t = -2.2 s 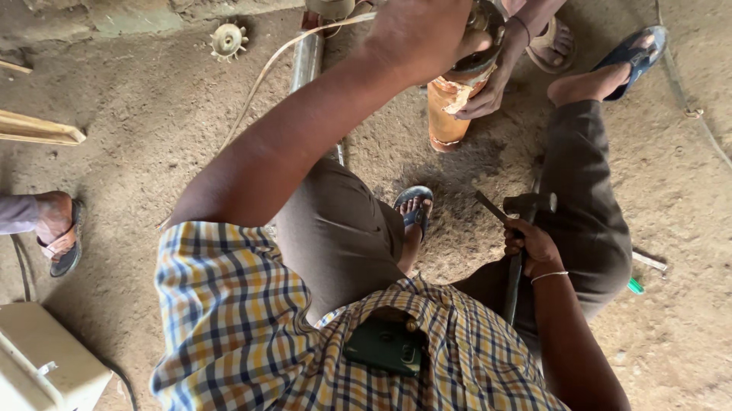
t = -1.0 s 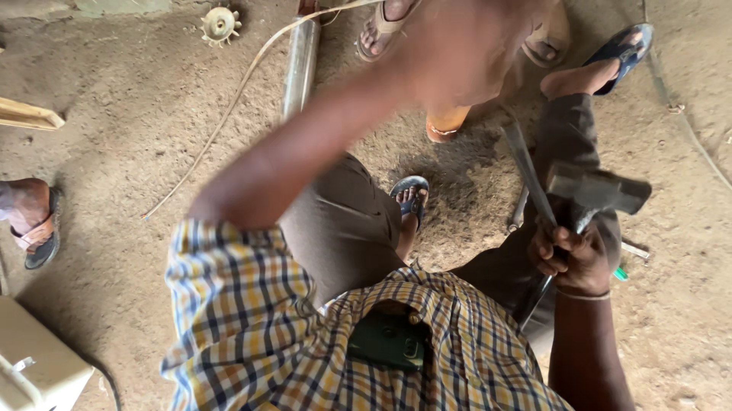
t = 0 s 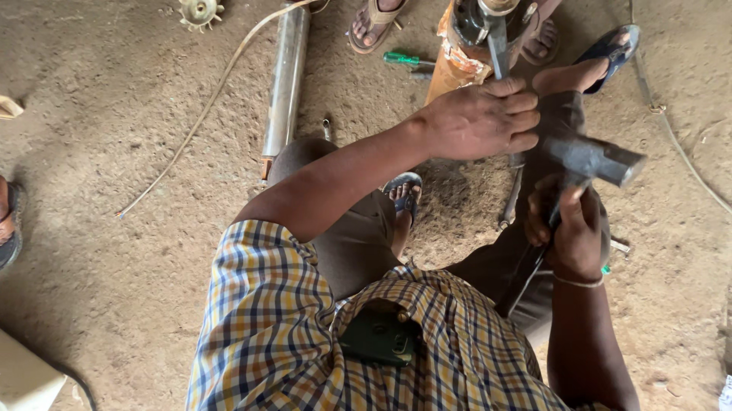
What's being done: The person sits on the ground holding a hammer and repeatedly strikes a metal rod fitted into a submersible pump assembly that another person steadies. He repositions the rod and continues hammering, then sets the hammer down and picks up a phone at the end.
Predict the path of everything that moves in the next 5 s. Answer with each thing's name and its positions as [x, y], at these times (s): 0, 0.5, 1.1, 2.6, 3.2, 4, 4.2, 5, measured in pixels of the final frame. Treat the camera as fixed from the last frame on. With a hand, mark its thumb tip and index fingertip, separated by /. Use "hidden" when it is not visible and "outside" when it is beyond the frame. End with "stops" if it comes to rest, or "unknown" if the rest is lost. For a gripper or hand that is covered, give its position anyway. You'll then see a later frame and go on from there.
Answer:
steel sledge hammer: [581, 169] [596, 196] [564, 211] [562, 196] [571, 192] [588, 201] [581, 201] [536, 193]
flat steel chisel rod: [507, 97] [512, 80] [516, 92] [505, 89] [509, 98] [497, 93] [497, 91] [505, 101]
left hand: [514, 127]/[513, 123] [518, 119]/[514, 112] [519, 106]/[512, 98] [513, 99]/[505, 90] [510, 101]/[507, 88] [505, 101]/[500, 93] [502, 102]/[494, 94] [508, 110]/[510, 100]
right hand: [580, 184]/[544, 183] [572, 209]/[553, 213] [529, 228]/[558, 204] [528, 211]/[543, 194] [545, 219]/[569, 205] [544, 210]/[546, 224] [536, 212]/[547, 198] [517, 206]/[530, 208]

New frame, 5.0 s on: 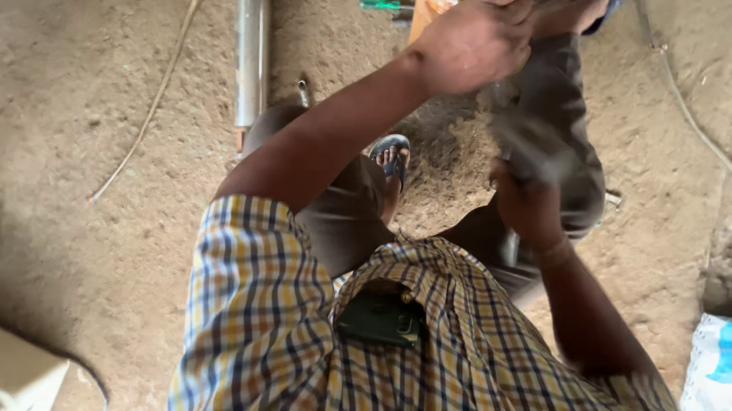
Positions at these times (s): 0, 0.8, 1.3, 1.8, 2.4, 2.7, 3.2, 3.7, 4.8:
steel sledge hammer: [533, 154] [618, 150] [583, 139] [568, 156] [560, 149] [679, 311] [570, 165] [521, 142] [530, 156]
flat steel chisel rod: [499, 46] [493, 31] [480, 37] [490, 42] [492, 38] [489, 48] [492, 49] [497, 37] [488, 75]
left hand: [502, 57]/[504, 45] [504, 39]/[495, 35] [499, 59]/[487, 55] outside [503, 24]/[508, 12] [489, 62]/[482, 57] [487, 51]/[482, 46] [493, 41]/[487, 31] [495, 99]/[497, 77]
right hand: [511, 169]/[525, 170] [563, 180]/[564, 188] [532, 145]/[542, 153] [520, 170]/[527, 169] [520, 174]/[536, 154] [560, 204]/[579, 188] [527, 181]/[548, 166] [491, 161]/[502, 147] [502, 181]/[513, 178]

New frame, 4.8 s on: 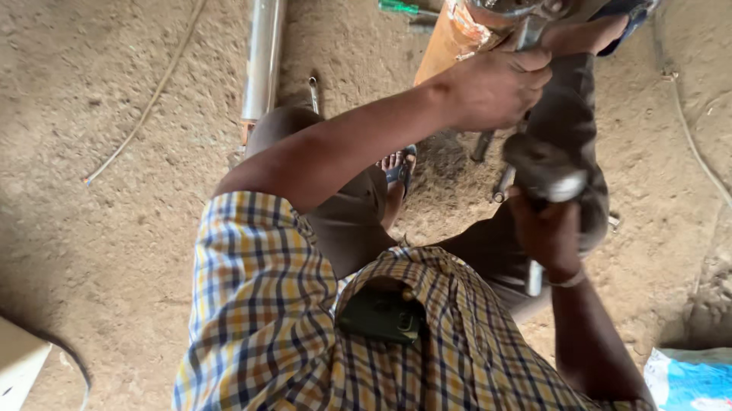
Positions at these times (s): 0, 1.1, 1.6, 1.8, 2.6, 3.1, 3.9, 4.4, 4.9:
steel sledge hammer: [544, 171] [486, 164] [487, 165] [487, 165] [487, 165] [487, 165] [463, 182] [471, 182] [621, 167]
flat steel chisel rod: [508, 86] [522, 147] [508, 149] [509, 149] [504, 149] [534, 151] [513, 76] [508, 70] [514, 56]
rusty orange submersible pump: [467, 32] [467, 32] [482, 28] [482, 26] [486, 27] [475, 22] stops
left hand: [513, 110]/[516, 88] [532, 125]/[547, 103] outside outside outside unknown
right hand: [513, 193]/[524, 192] [485, 165]/[481, 166] [488, 156]/[484, 165] [489, 157]/[485, 165] [488, 157]/[482, 166] [515, 169]/[504, 173] [449, 158]/[459, 170] [463, 157]/[469, 166] [572, 194]/[565, 200]

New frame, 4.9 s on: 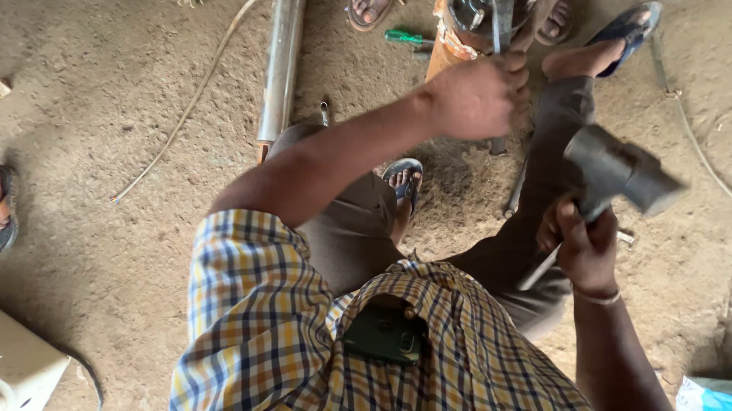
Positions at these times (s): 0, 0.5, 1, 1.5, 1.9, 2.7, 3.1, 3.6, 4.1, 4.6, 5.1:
steel sledge hammer: [615, 177] [574, 230] [524, 189] [609, 226] [553, 208] [537, 223] [551, 207] [642, 212] [718, 245] [567, 203] [547, 174]
flat steel chisel rod: [500, 74] [499, 77] [507, 73] [498, 75] [487, 78] [493, 80] [515, 67] [510, 81] [497, 71] [507, 73] [509, 67]
left hand: [499, 151]/[517, 112] [497, 103]/[483, 100] [503, 96]/[498, 91] [496, 87]/[489, 78] [488, 98]/[480, 89] [499, 87]/[492, 78] [521, 84]/[520, 71] [520, 96]/[522, 78] [503, 97]/[512, 85] [516, 90]/[512, 81] [512, 83]/[512, 71]
right hand: [566, 204]/[561, 211] [528, 237]/[534, 229] [501, 209]/[507, 203] [549, 227]/[553, 221] [520, 222]/[550, 204] [504, 234]/[514, 232] [517, 219]/[538, 203] [574, 222]/[598, 212] [623, 230]/[633, 238] [523, 217]/[530, 223] [508, 199]/[517, 199]

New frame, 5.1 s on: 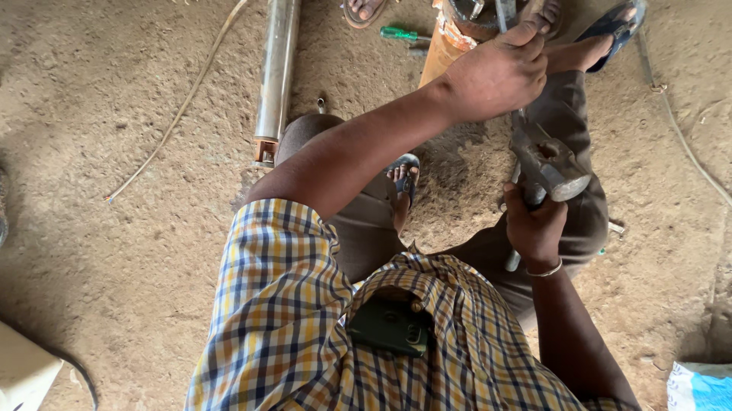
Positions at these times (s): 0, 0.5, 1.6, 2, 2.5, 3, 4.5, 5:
steel sledge hammer: [547, 166] [549, 170] [609, 161] [628, 185] [549, 149] [500, 159] [481, 183] [515, 170]
flat steel chisel rod: [512, 59] [495, 74] [510, 63] [505, 80] [498, 102] [504, 140] [416, 28] [440, 12]
left hand: [515, 76]/[515, 63] [502, 83]/[508, 67] [526, 75]/[519, 61] [515, 75]/[519, 60] [511, 123]/[490, 120] [491, 153]/[498, 131] [407, 46]/[393, 37] [417, 21]/[412, 34]
right hand: [509, 190]/[519, 190] [522, 191]/[531, 197] [554, 195]/[576, 203] [559, 181]/[568, 191] [523, 175]/[526, 181] [470, 178]/[486, 147] [482, 173]/[485, 177] [502, 151]/[506, 160]

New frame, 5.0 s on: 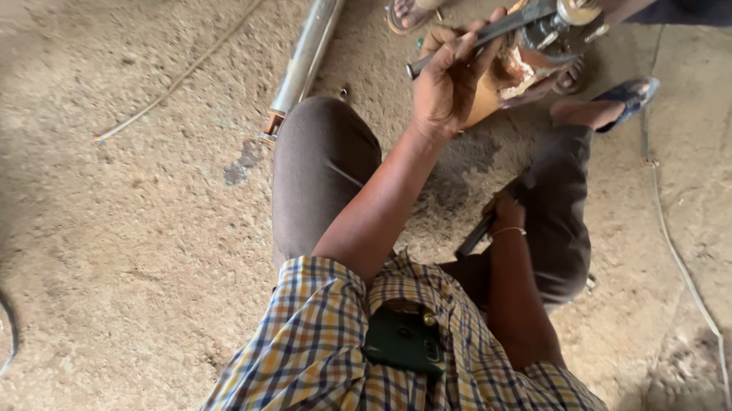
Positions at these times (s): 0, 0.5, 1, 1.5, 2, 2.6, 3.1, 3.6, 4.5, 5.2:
steel sledge hammer: [503, 203] [552, 200] [562, 200] [562, 146] [427, 67] [417, 69] [573, 187] [615, 238] [643, 195] [671, 156]
flat steel chisel rod: [480, 38] [470, 47] [466, 49] [476, 49] [501, 34] [520, 34] [466, 41] hidden hidden hidden
rusty orange submersible pump: [520, 66] [520, 66] [520, 66] [520, 66] [520, 66] [520, 66] [520, 66] [520, 66] [529, 65] [535, 56]
left hand: [457, 40]/[450, 50] [464, 43]/[455, 52] [472, 44]/[473, 31] [490, 47]/[501, 45] [466, 63]/[506, 37] [499, 72]/[508, 44] [507, 61]/[519, 47] unknown
right hand: [495, 183]/[498, 192] [527, 216]/[538, 212] [538, 223]/[554, 216] [526, 175]/[538, 174] [433, 97]/[460, 68] [423, 101]/[446, 55] [538, 207]/[560, 206] [597, 245]/[585, 253] [623, 212]/[609, 216] [647, 165]/[635, 175]

